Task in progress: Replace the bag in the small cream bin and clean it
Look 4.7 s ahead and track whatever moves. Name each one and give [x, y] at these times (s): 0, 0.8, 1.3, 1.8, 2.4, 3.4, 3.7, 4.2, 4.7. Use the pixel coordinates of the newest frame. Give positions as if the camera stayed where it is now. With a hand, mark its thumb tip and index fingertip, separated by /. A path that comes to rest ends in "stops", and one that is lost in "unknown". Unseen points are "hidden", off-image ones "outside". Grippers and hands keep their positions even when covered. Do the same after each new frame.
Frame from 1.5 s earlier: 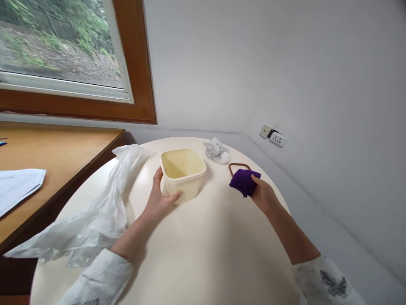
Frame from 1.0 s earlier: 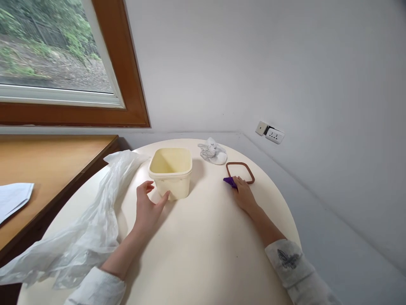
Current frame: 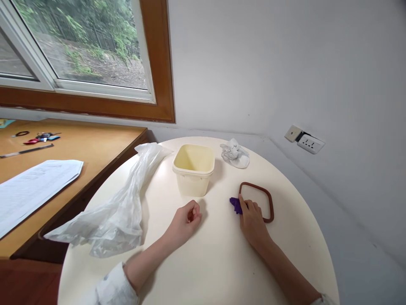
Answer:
brown square bin rim: [256, 202] [217, 220] [205, 228] [203, 243] [208, 243] [208, 234] [209, 235] [210, 233] [209, 237]
purple cloth: [236, 205] [204, 244] [223, 225] [238, 213] [219, 217] [194, 255] [201, 266] [230, 270] [231, 230]
left hand: [201, 215]/[195, 218] [203, 213]/[197, 213] [190, 213]/[189, 213] [195, 214]/[195, 214] [204, 213]/[211, 210] [200, 207]/[205, 209] [200, 208]/[198, 213] stops
right hand: [246, 212]/[237, 195] [218, 251]/[200, 227] [232, 218]/[223, 217] [246, 207]/[238, 201] [222, 225]/[215, 206] [202, 273]/[183, 251] [210, 288]/[186, 268] [249, 291]/[216, 268] [242, 244]/[223, 225]

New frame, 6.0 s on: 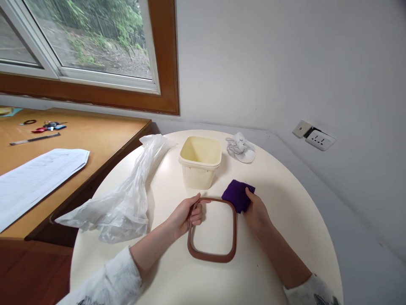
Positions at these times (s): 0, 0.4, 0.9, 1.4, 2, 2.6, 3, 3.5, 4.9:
brown square bin rim: [213, 229] [214, 225] [216, 227] [217, 227] [216, 228] [231, 220] [231, 214] stops
purple cloth: [238, 195] [258, 190] [271, 191] [273, 191] [278, 195] stops
large translucent white plastic bag: [126, 197] [126, 197] [126, 197] [126, 197] [126, 197] [126, 197] [126, 197] [126, 197] [136, 189]
left hand: [201, 193]/[208, 201] [203, 193]/[207, 200] [202, 195]/[209, 200] [202, 195]/[209, 200] [201, 195]/[208, 201] [205, 199]/[208, 205] [207, 207]/[208, 210] [200, 210]/[204, 214] [152, 186]/[146, 171]
right hand: [244, 185]/[238, 184] [261, 182]/[257, 182] [272, 182]/[267, 179] [282, 183]/[286, 173] [234, 196]/[224, 192] [238, 198]/[233, 194] [240, 196]/[236, 190] [245, 192]/[243, 192] [253, 198]/[251, 199]

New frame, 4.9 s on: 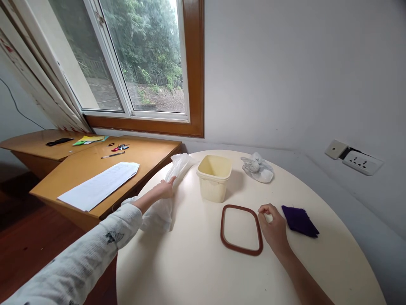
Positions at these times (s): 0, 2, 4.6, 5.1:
large translucent white plastic bag: [166, 193] [210, 155] [230, 144] [229, 153]
left hand: [177, 192]/[174, 180] [205, 178]/[208, 162] [210, 180]/[206, 179] [194, 180]/[193, 185]
right hand: [263, 214]/[261, 216] [215, 125]/[206, 128] [227, 147]/[227, 142] [230, 160]/[227, 156]

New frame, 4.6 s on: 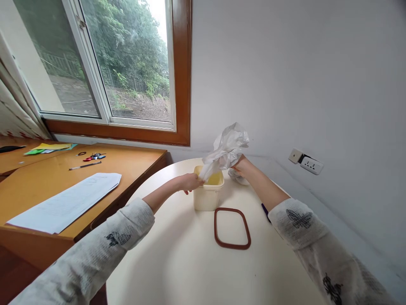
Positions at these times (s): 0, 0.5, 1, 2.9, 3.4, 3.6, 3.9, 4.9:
large translucent white plastic bag: [223, 152] [225, 160] [214, 166] [207, 180] [210, 185] [208, 184] [206, 188] [201, 187]
left hand: [205, 185]/[200, 184] [191, 186]/[190, 190] [214, 162]/[211, 157] [163, 176]/[161, 182] [161, 187]/[165, 180] [162, 187]/[164, 182] [163, 182]/[163, 185] [174, 177]/[175, 177]
right hand: [220, 155]/[219, 151] [223, 166]/[220, 163] unknown

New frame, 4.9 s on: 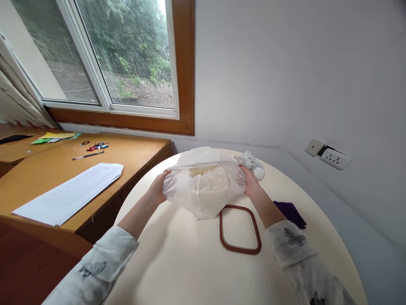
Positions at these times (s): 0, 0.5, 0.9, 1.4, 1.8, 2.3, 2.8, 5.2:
small cream bin: [207, 190] [207, 190] [207, 190] [207, 190] [207, 192] [202, 197] [210, 203] [214, 203]
large translucent white plastic bag: [204, 183] [206, 189] [205, 190] [205, 194] [205, 195] [200, 199] [201, 206] [201, 210]
left hand: [174, 171]/[176, 172] [180, 177]/[181, 181] unknown

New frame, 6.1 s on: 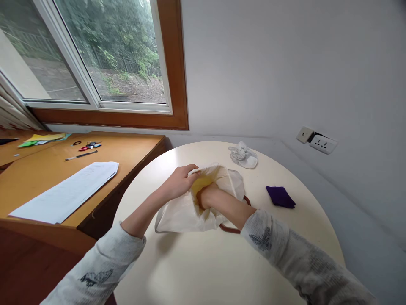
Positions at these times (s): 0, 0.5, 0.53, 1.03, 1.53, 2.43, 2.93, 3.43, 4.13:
small cream bin: [209, 190] [210, 190] [210, 190] [208, 188] [210, 189] [202, 180] [205, 177] stops
brown square bin rim: [236, 214] [236, 214] [236, 214] [236, 214] [236, 214] [237, 215] [294, 210] [226, 135] [211, 148]
large translucent white plastic bag: [199, 199] [199, 200] [199, 200] [199, 198] [200, 200] [201, 191] [204, 192] [205, 192] [204, 187]
left hand: [199, 171]/[201, 177] [200, 172]/[203, 178] [200, 172]/[203, 177] [198, 170]/[200, 176] [199, 171]/[201, 176] [185, 151]/[195, 158] [186, 149]/[188, 153] [202, 185]/[212, 187] [189, 165]/[193, 150]
right hand: [202, 210]/[197, 202] [200, 211]/[190, 186] [200, 212]/[190, 187] [199, 208]/[195, 196] [196, 204]/[198, 202] [254, 237]/[251, 241] [323, 245]/[317, 237] [243, 162]/[241, 160] [227, 167]/[224, 169]

